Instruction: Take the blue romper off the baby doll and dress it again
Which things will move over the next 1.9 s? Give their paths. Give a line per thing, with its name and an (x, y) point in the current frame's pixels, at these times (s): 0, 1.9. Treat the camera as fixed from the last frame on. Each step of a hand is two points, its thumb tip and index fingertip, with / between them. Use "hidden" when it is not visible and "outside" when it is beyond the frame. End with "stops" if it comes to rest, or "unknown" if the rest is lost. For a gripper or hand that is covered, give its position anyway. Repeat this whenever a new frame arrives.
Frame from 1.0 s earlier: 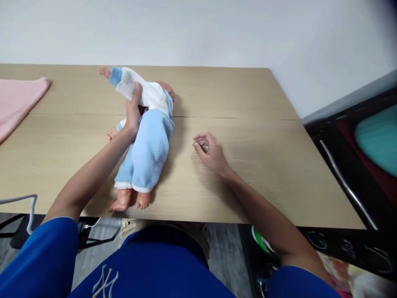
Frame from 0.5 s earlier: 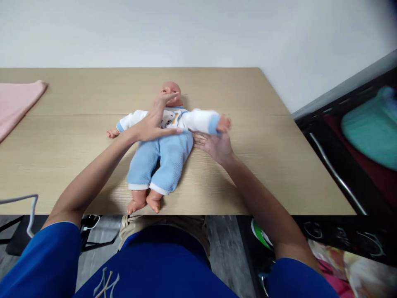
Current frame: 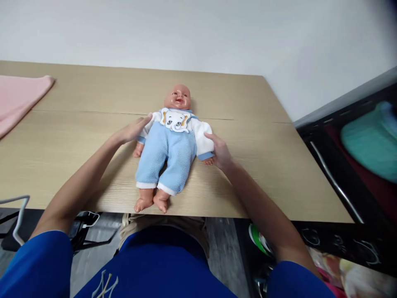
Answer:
baby doll in white top: (172, 137) (150, 256)
light blue romper: (168, 151) (189, 249)
left hand: (154, 114)/(154, 127) (130, 217)/(134, 213)
right hand: (201, 132)/(194, 133) outside/(145, 297)

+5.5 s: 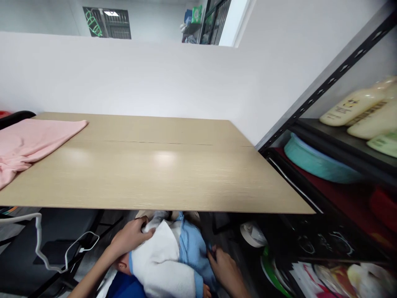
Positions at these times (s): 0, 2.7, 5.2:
baby doll in white top: (164, 261) hidden (172, 169)
light blue romper: (196, 251) (193, 220) hidden

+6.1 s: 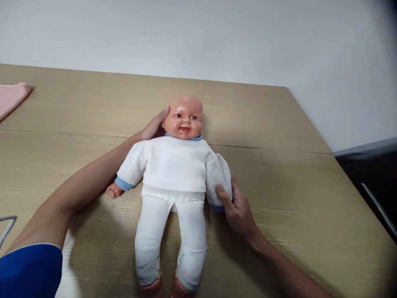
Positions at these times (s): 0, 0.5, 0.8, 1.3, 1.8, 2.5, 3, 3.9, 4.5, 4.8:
baby doll in white top: (175, 185) (174, 182) (174, 183) (175, 183) (175, 182) (174, 181) (174, 175) stops
light blue romper: hidden hidden hidden hidden hidden hidden hidden (187, 269) (190, 266) (185, 255)
left hand: (168, 104)/(185, 115) (170, 104)/(187, 113) (172, 108)/(183, 115) (173, 111)/(175, 114) (171, 107)/(178, 117) (174, 109)/(180, 115) (169, 103)/(174, 110) outside (180, 275)/(172, 256) (157, 280)/(156, 269)
right hand: (215, 183)/(212, 180) (217, 184)/(217, 178) (217, 184)/(216, 180) (216, 183)/(215, 180) (217, 184)/(216, 178) (217, 183)/(215, 177) (216, 178)/(215, 171) outside/(193, 290) outside/(202, 290) (213, 270)/(211, 247)

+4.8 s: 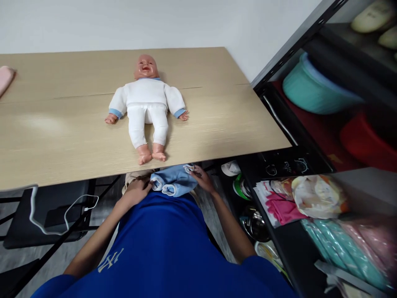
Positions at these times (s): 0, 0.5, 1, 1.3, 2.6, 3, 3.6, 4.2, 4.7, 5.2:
light blue romper: (174, 180) (167, 187) (152, 167) (160, 163) (153, 164) (153, 158) (153, 154) (153, 144) (153, 142) (158, 141)
left hand: (153, 181)/(153, 183) (165, 203)/(172, 166) (152, 170)/(152, 150) (145, 154)/(147, 148) (131, 171)/(137, 173) (142, 161)/(136, 156) (139, 156)/(138, 153) (136, 147)/(138, 141) (133, 141)/(136, 138) (143, 131)/(140, 117)
right hand: (189, 171)/(189, 166) (172, 184)/(167, 185) (169, 168)/(161, 158) (160, 172)/(153, 161) (159, 178)/(145, 163) (153, 157)/(154, 153) (152, 158)/(149, 144) (153, 147)/(146, 135) (159, 138)/(162, 134) (167, 128)/(166, 124)

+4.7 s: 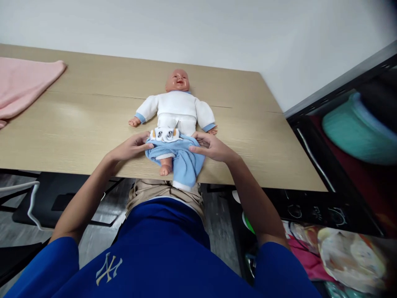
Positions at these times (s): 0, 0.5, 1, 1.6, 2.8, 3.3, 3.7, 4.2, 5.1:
light blue romper: (177, 152) (181, 153) (184, 155) (188, 156) (192, 161) (191, 165) (189, 162) (187, 148) (182, 146)
left hand: (158, 148)/(159, 144) (170, 140)/(169, 125) (185, 150)/(183, 143) (190, 150)/(186, 151) (188, 158)/(192, 149) (181, 162)/(189, 149) (186, 160)/(194, 143) (187, 154)/(188, 147) (164, 147)/(164, 142)
right hand: (185, 151)/(186, 146) (194, 142)/(192, 136) (195, 155)/(190, 155) (201, 168)/(191, 160) (193, 167)/(197, 156) (199, 168)/(199, 163) (195, 164)/(200, 159) (197, 157)/(200, 155) (200, 129)/(200, 134)

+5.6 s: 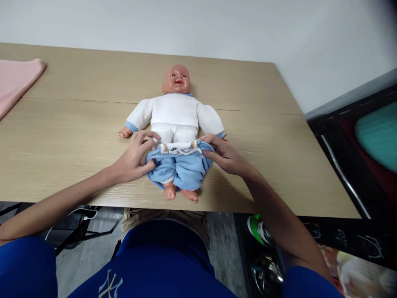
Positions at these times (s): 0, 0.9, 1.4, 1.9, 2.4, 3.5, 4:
light blue romper: (179, 164) (180, 142) (182, 142) (178, 140) (177, 138) stops
left hand: (154, 160)/(154, 154) (159, 122)/(155, 124) (161, 123)/(155, 127) (160, 117)/(155, 118) (159, 112)/(152, 115) (149, 132)/(143, 126) (156, 146)/(146, 138)
right hand: (201, 151)/(201, 150) (197, 122)/(200, 125) (205, 122)/(200, 125) (199, 125)/(204, 130) (196, 117)/(198, 123) (154, 199)/(155, 158) (154, 195)/(155, 166)

